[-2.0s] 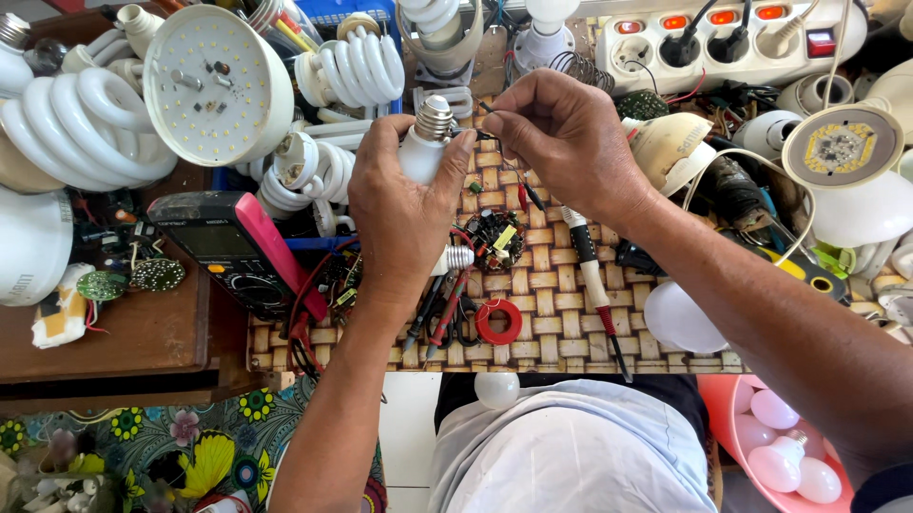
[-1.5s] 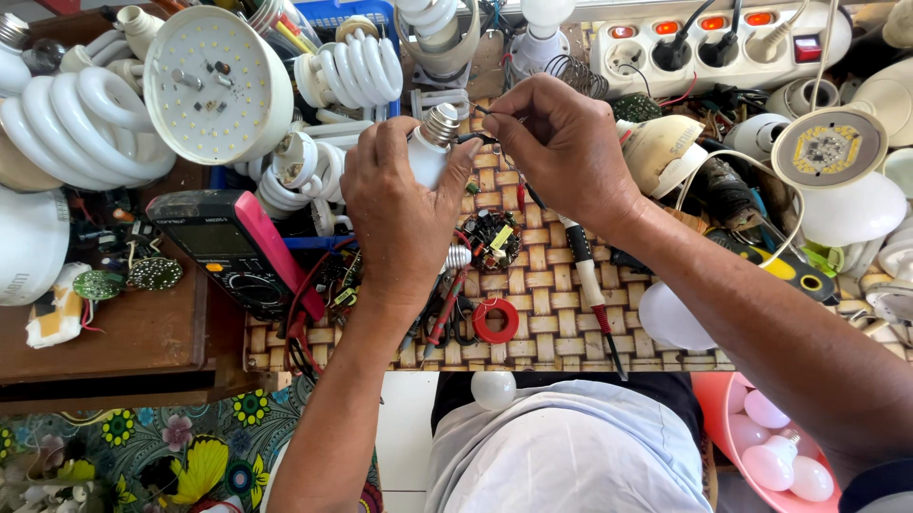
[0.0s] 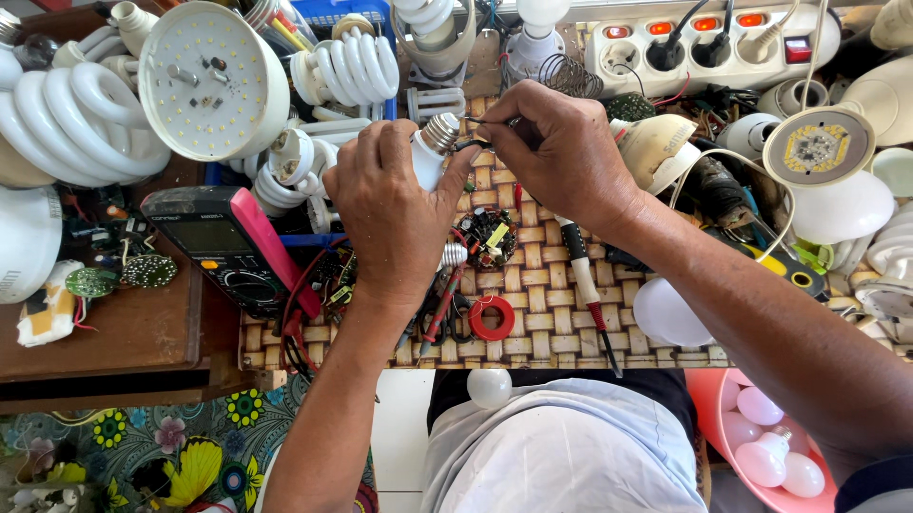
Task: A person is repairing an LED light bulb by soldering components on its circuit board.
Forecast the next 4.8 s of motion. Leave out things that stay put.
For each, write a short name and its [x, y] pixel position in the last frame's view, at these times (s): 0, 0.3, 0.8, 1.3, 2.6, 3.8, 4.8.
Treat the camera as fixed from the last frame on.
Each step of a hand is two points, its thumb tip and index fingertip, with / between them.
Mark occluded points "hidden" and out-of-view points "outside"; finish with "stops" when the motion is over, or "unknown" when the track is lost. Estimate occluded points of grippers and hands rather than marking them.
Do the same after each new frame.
white LED bulb with exposed circuit board: [425, 158] [423, 158] [385, 174] [381, 183] [586, 101] [579, 239] [552, 442]
black test lead wires: [484, 143] [484, 143] [486, 157] [509, 177] hidden hidden [526, 186]
left hand: [477, 147]/[414, 134] [480, 151]/[409, 138] [444, 164]/[374, 148] [439, 174]/[376, 161] [651, 102]/[583, 84] [547, 194]/[598, 213] [503, 413]/[561, 387]
right hand: [488, 125]/[496, 130] [490, 124]/[497, 130] [490, 145]/[492, 143] [505, 179]/[494, 177] [662, 54]/[650, 38] [675, 309]/[657, 249] [534, 498]/[582, 397]

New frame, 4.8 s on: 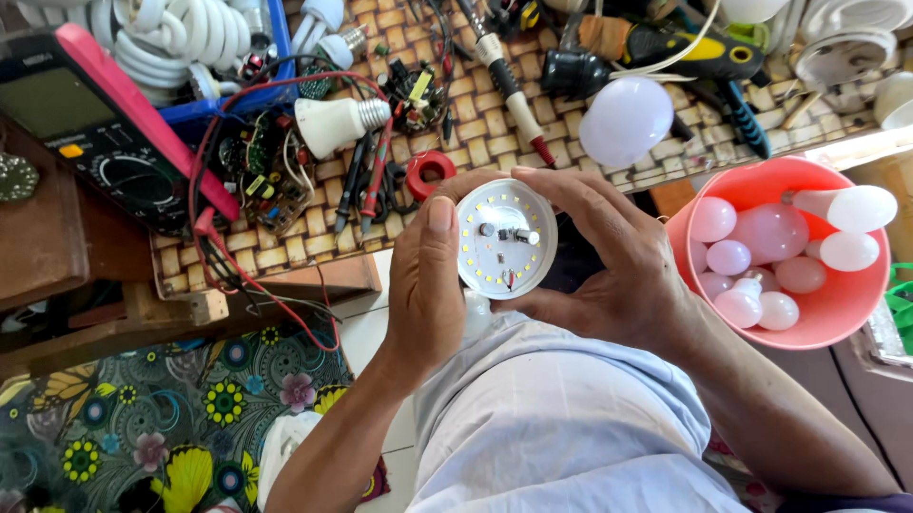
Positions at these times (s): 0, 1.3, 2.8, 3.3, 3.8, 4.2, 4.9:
white LED bulb with exposed circuit board: [505, 238] [530, 175] [520, 171] [518, 172] [521, 161] [517, 159] [519, 151]
left hand: [439, 203]/[506, 186] [491, 143]/[520, 128] [478, 141]/[507, 124] [477, 152]/[502, 124] [492, 163]/[490, 112] [484, 163]/[491, 108] [548, 204]/[497, 99]
right hand: [498, 309]/[528, 178] [546, 236]/[571, 141] [557, 233]/[560, 131] [549, 228]/[554, 131] [574, 202]/[562, 122] [571, 197]/[562, 119] [579, 167]/[562, 113]

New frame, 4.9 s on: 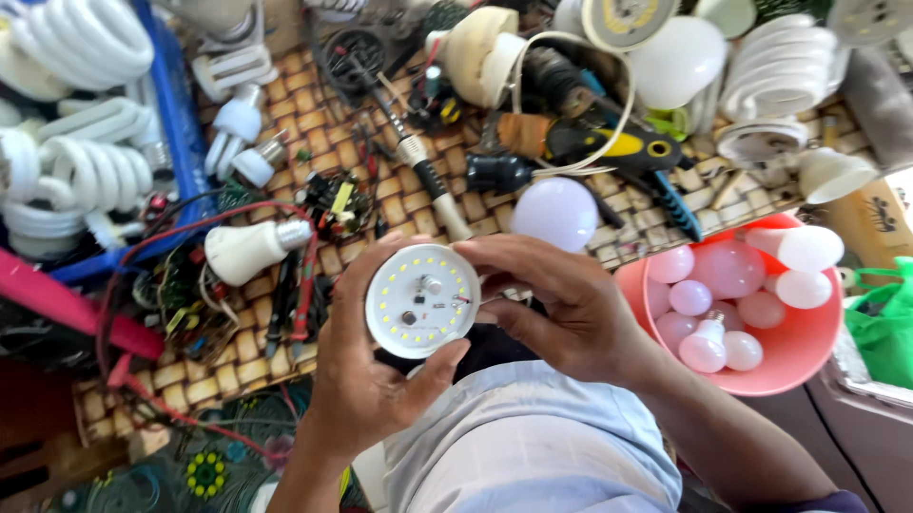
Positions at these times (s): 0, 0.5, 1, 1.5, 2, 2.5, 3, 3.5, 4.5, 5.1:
white LED bulb with exposed circuit board: [422, 299] [392, 255] [317, 271] [239, 292] [216, 277] [213, 284] [149, 312] [162, 350] [160, 359] [162, 362]
soldering iron: [412, 151] [412, 151] [412, 151] [406, 151] [470, 205] [471, 266] [467, 267] [447, 295] [451, 303] [442, 318]
left hand: [458, 353]/[395, 247] [443, 294]/[353, 208] [384, 298]/[268, 224] [319, 312]/[189, 257] [295, 294]/[167, 238] [273, 296]/[162, 239] [146, 370]/[129, 260] [31, 396]/[185, 291] [38, 403]/[189, 301] [64, 415]/[175, 304]
right hand: [487, 310]/[465, 252] [506, 276]/[490, 249] [425, 202]/[431, 182] [417, 184]/[443, 181] [481, 237]/[486, 205] [472, 290]/[492, 245] [464, 291]/[479, 244] [448, 322]/[461, 277] [452, 331]/[468, 286] [448, 351]/[466, 302]

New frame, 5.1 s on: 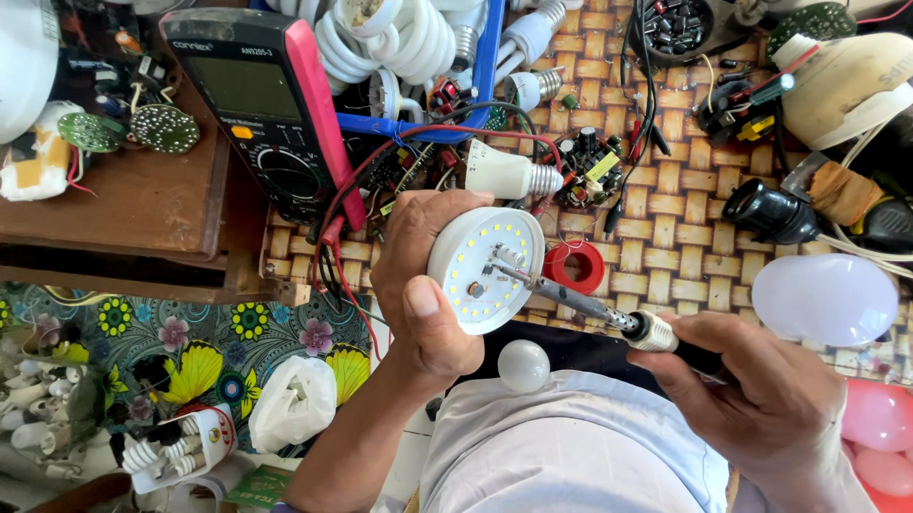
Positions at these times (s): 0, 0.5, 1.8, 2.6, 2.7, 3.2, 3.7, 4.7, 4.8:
white LED bulb with exposed circuit board: [486, 269] [492, 266] [492, 268] [501, 275] [505, 274] [502, 275] [502, 278] [508, 286] [511, 290]
soldering iron: [649, 332] [646, 337] [642, 345] [658, 351] [662, 353] [659, 357] [659, 355] [667, 362] [673, 363]
left hand: [424, 287]/[487, 210] [421, 280]/[489, 207] [419, 301]/[480, 208] [423, 273]/[505, 217] [426, 271]/[511, 218] [426, 264]/[512, 222] [431, 258]/[513, 226] [444, 266]/[518, 233] [445, 266]/[521, 234]
right hand: [641, 367]/[687, 331] [633, 363]/[682, 337] [632, 366]/[676, 343] [641, 368]/[691, 345] [642, 369]/[698, 347] [647, 369]/[694, 351] [649, 379]/[696, 356] [654, 379]/[705, 355] [655, 378]/[707, 355]

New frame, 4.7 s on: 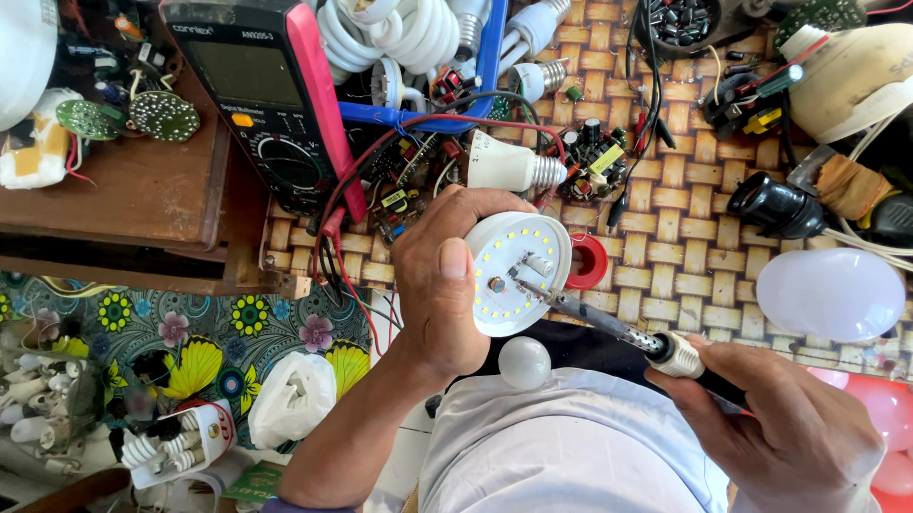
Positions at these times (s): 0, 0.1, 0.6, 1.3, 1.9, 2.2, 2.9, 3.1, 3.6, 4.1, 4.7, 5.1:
white LED bulb with exposed circuit board: [516, 274] [520, 277] [523, 279] [529, 288] [535, 287] [532, 282] [487, 249] [477, 254] [493, 270] [473, 247] [481, 242] [490, 239]
soldering iron: [673, 355] [679, 356] [686, 359] [681, 358] [686, 358] [684, 355] [696, 312] [663, 252] [626, 217] [680, 200] [614, 209] [634, 206]
left hand: [452, 250]/[526, 221] [454, 250]/[529, 222] [458, 250]/[535, 227] [469, 264]/[533, 235] [476, 261]/[540, 235] [474, 261]/[536, 231] [467, 258]/[468, 201] [489, 265]/[470, 211] [520, 327]/[489, 217] [507, 292]/[463, 197] [513, 270]/[479, 207] [522, 270]/[485, 204]
right hand: [660, 373]/[712, 349] [661, 371]/[714, 348] [666, 371]/[721, 349] [668, 381]/[716, 353] [671, 378]/[721, 355] [669, 377]/[717, 353] [665, 333]/[679, 318] [627, 270]/[638, 250] [601, 229]/[621, 242] [638, 224]/[636, 216] [586, 230]/[595, 221] [597, 226]/[602, 212]

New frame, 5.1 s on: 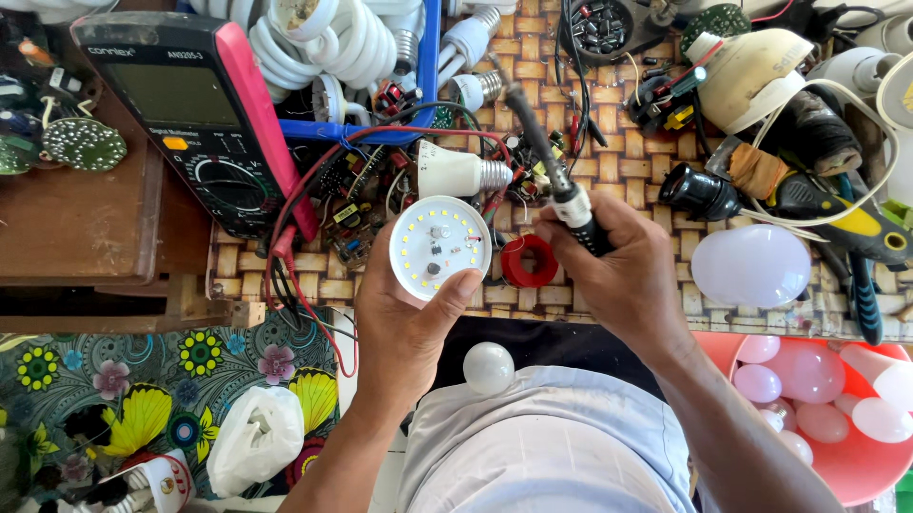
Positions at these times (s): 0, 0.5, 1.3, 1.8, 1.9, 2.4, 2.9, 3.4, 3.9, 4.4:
white LED bulb with exposed circuit board: [441, 248] [464, 235] [471, 236] [472, 231] [472, 230] [472, 226] [480, 230] [496, 240] [507, 244] [517, 244]
soldering iron: [572, 205] [617, 205] [567, 257] [559, 274] [560, 275] [555, 278] [552, 284] [617, 243] [595, 221] [651, 255]
red spool of solder wire: [529, 259] [537, 258] [521, 263] [514, 269] [514, 269] [525, 255] [545, 250] [542, 276] stops
left hand: [474, 275]/[433, 215] [503, 264]/[456, 193] [498, 263]/[457, 179] [492, 242]/[461, 180] [492, 241]/[461, 179] [493, 238]/[462, 179] [498, 243]/[468, 179] [509, 255]/[487, 188] [531, 251]/[510, 194] [523, 263]/[517, 196]
right hand: [541, 227]/[544, 214] [562, 223]/[574, 200] [523, 267]/[525, 260] [518, 280]/[522, 272] [518, 284]/[522, 274] [515, 292]/[516, 280] [509, 302]/[517, 285] [549, 247]/[565, 239] [526, 248]/[560, 231] [594, 265]/[628, 234]

